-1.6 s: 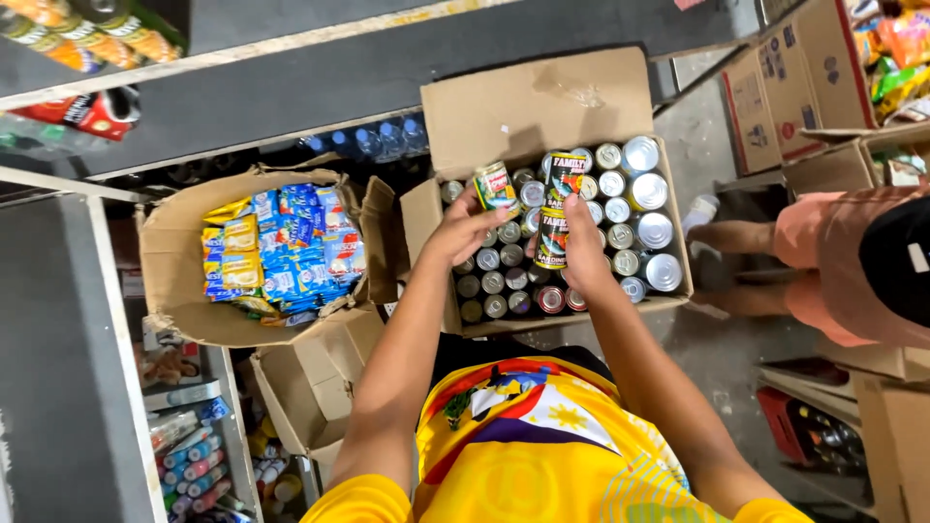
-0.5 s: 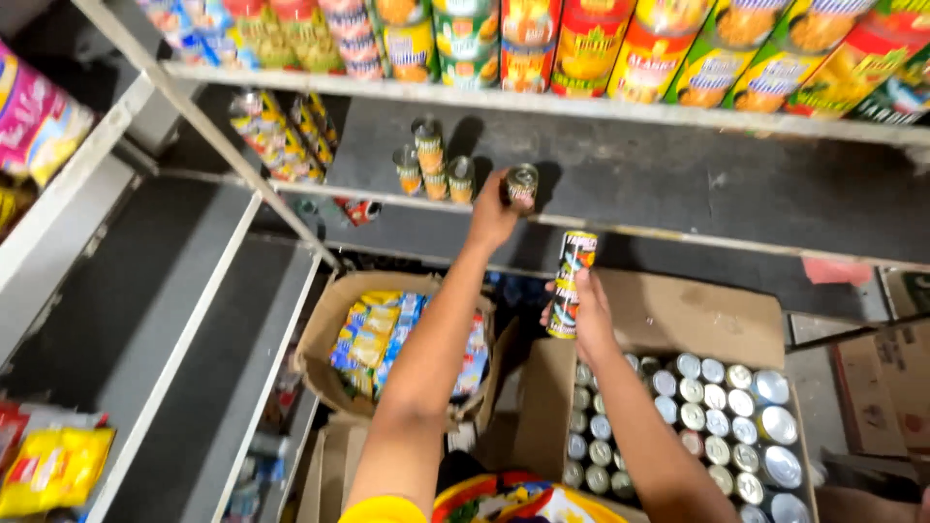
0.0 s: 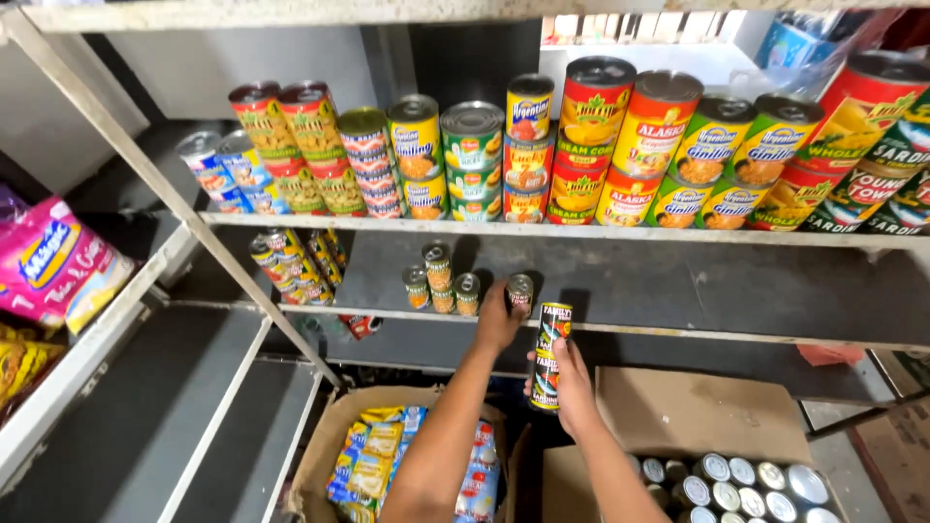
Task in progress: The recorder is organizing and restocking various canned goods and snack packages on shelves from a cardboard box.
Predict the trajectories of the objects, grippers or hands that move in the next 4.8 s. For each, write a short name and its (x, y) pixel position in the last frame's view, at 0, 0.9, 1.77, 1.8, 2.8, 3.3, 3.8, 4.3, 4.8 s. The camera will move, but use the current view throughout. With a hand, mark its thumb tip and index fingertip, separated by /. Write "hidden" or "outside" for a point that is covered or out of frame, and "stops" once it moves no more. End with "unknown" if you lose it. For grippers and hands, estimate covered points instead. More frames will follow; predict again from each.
stacked pair of black-and-yellow Family's sardine cans: (551, 356) (573, 401) outside outside outside (750, 506) (596, 352) (559, 294) (557, 291)
red Young's Town sardine can: hidden hidden hidden hidden (748, 494) (704, 474) (562, 320) (526, 264) (525, 275)
left hand: (525, 304)/(512, 275) (528, 382)/(522, 358) outside/(775, 489) outside/(777, 492) (738, 519)/(721, 479) (725, 504)/(701, 459) (576, 339)/(556, 304) (538, 285)/(522, 253) (535, 290)/(514, 263)
right hand: (561, 339)/(544, 335) (585, 387)/(565, 384) outside outside outside/(781, 514) (763, 498)/(731, 476) (604, 344)/(587, 337) (566, 284)/(548, 273) (564, 280)/(546, 282)

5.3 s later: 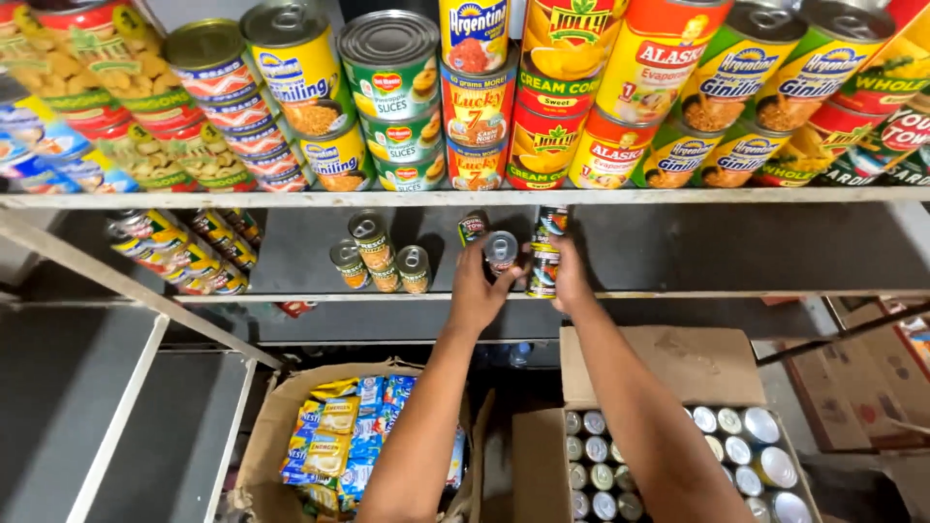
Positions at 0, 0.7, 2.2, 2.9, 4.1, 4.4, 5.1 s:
stacked pair of black-and-yellow Family's sardine cans: (548, 251) (563, 249) (561, 247) (596, 267) (669, 461) (665, 454) (677, 449)
green Young's Town sardine can: (472, 228) (481, 225) (509, 212) (538, 227) stops
red Young's Town sardine can: (500, 254) (521, 253) stops
left hand: (519, 268)/(491, 234) (498, 249)/(469, 238) (529, 264)/(518, 225) (563, 306)/(529, 272) (687, 457)/(676, 452) (680, 447)/(665, 438) (696, 445)/(679, 431)
right hand: (557, 233)/(532, 240) (547, 247)/(552, 234) (543, 265)/(549, 231) (596, 257)/(592, 252) (747, 459)/(752, 441) (723, 460)/(726, 438) (743, 495)/(740, 458)

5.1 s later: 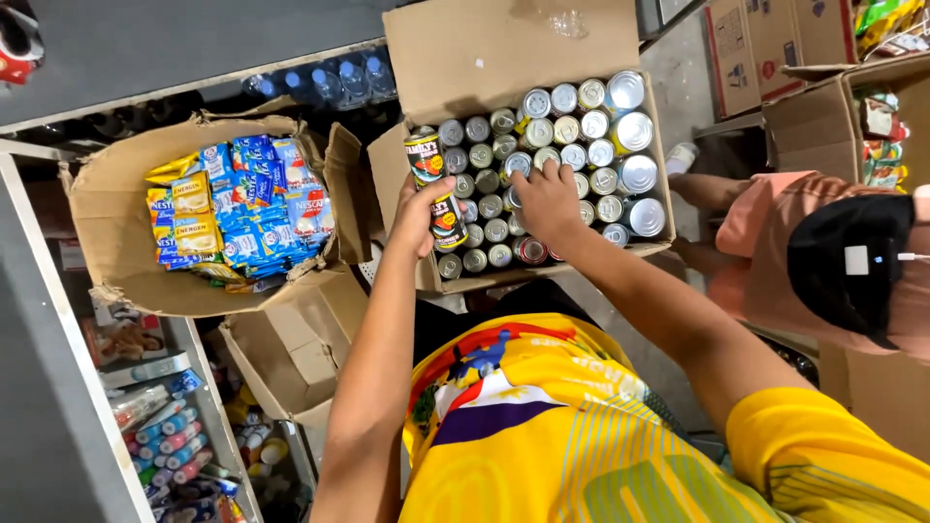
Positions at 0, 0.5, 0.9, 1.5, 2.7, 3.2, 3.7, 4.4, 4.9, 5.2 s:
stacked pair of black-and-yellow Family's sardine cans: (434, 190) (431, 187) (424, 187) (422, 199) (371, 159) (301, 162) (114, 235) outside outside outside
single black-and-yellow Family's sardine can: hidden hidden hidden (474, 200) (454, 238) (406, 230) (288, 269) (72, 305) outside outside
yellow-green Young's Town sardine can: hidden (521, 186) (489, 190) hidden hidden (454, 245) (454, 245) hidden hidden hidden
left hand: (450, 182)/(443, 168) (444, 175)/(439, 167) (437, 177)/(431, 165) (436, 187)/(428, 174) (383, 149)/(372, 135) (325, 156)/(305, 128) (146, 242)/(112, 211) outside outside outside
right hand: (523, 214)/(521, 179) (542, 173)/(536, 172) (492, 205)/(504, 187) (485, 226)/(503, 196) (451, 234)/(435, 206) (387, 208)/(378, 193) (264, 264)/(238, 208) (21, 312)/outside outside outside

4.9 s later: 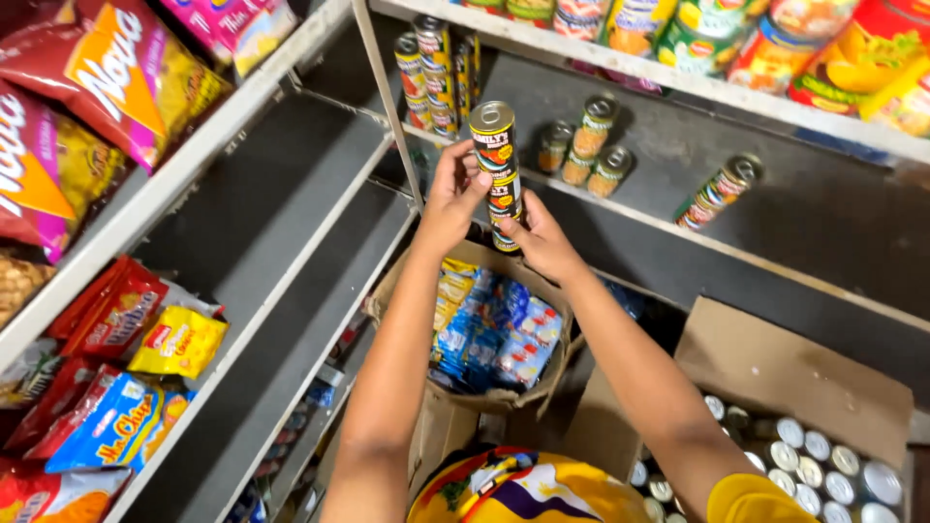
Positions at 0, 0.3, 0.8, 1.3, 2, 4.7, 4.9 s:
stacked pair of black-and-yellow Family's sardine cans: (498, 160) (482, 109) (488, 89) (478, 83) (474, 84) (432, 88) (432, 88)
single black-and-yellow Family's sardine can: (507, 231) (491, 169) (490, 147) (484, 144) (477, 141) (439, 129) (439, 129)
left hand: (488, 174)/(476, 138) (472, 121)/(456, 89) (483, 94)/(460, 63) (477, 86)/(451, 65) (463, 101)/(445, 84) unknown
right hand: (499, 219)/(499, 190) (472, 157)/(479, 123) (481, 123)/(483, 96) (474, 130)/(479, 107) (460, 134)/(476, 103) (591, 290)/(594, 271) (633, 314)/(632, 298)

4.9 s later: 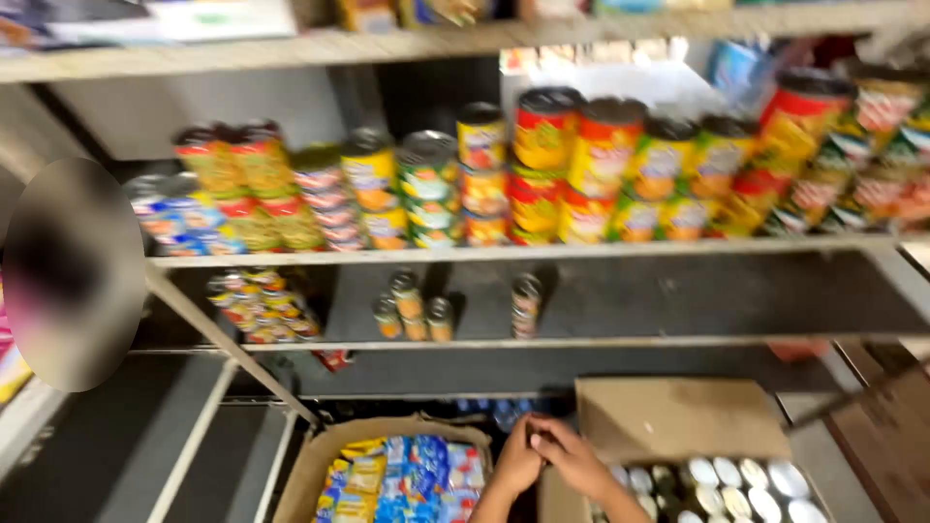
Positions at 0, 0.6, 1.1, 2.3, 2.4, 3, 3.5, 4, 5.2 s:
yellow-green Young's Town sardine can: hidden outside outside outside outside outside outside (673, 502) (713, 489)
yellow-green Young's Town sardine can: hidden hidden hidden outside outside (763, 513) (723, 495) outside outside
left hand: (542, 444)/(535, 418) outside outside outside outside outside outside/(672, 520) (673, 504)/(647, 475) (719, 494)/(694, 473)
right hand: (537, 447)/(531, 431) outside outside outside/(738, 516) outside/(742, 516) outside/(745, 501) (716, 512)/(707, 471) outside/(687, 493) outside/(696, 507)

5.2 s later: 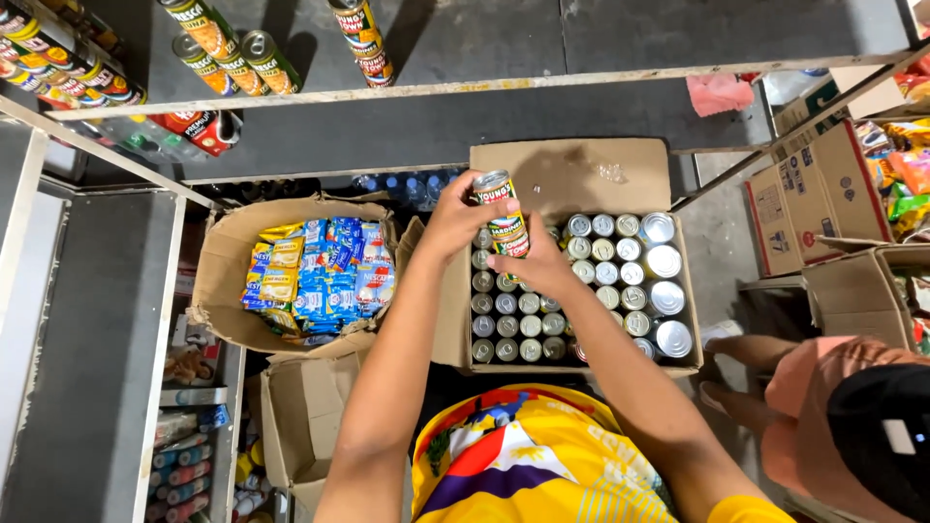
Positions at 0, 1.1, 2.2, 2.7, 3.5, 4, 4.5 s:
green Young's Town sardine can: (356, 20) (356, 20) (273, 17) (164, 63) (5, 35) (31, 18) outside
yellow-green Young's Town sardine can: (497, 199) (428, 187) (275, 136) (202, 131) (30, 90) (46, 64) (20, 34)
yellow-green Young's Town sardine can: (510, 244) (445, 241) (287, 189) (220, 186) (63, 125) (50, 92) (37, 61)
left hand: (513, 205)/(501, 189) (428, 207)/(441, 188) (285, 159)/(290, 145) (216, 158)/(216, 138) (69, 113)/(39, 102) (70, 69)/(36, 46) (43, 81)/outside
right hand: (490, 260)/(504, 222) (444, 221)/(446, 204) (240, 23)/outside (132, 80)/(153, 61) outside/(0, 48) outside outside

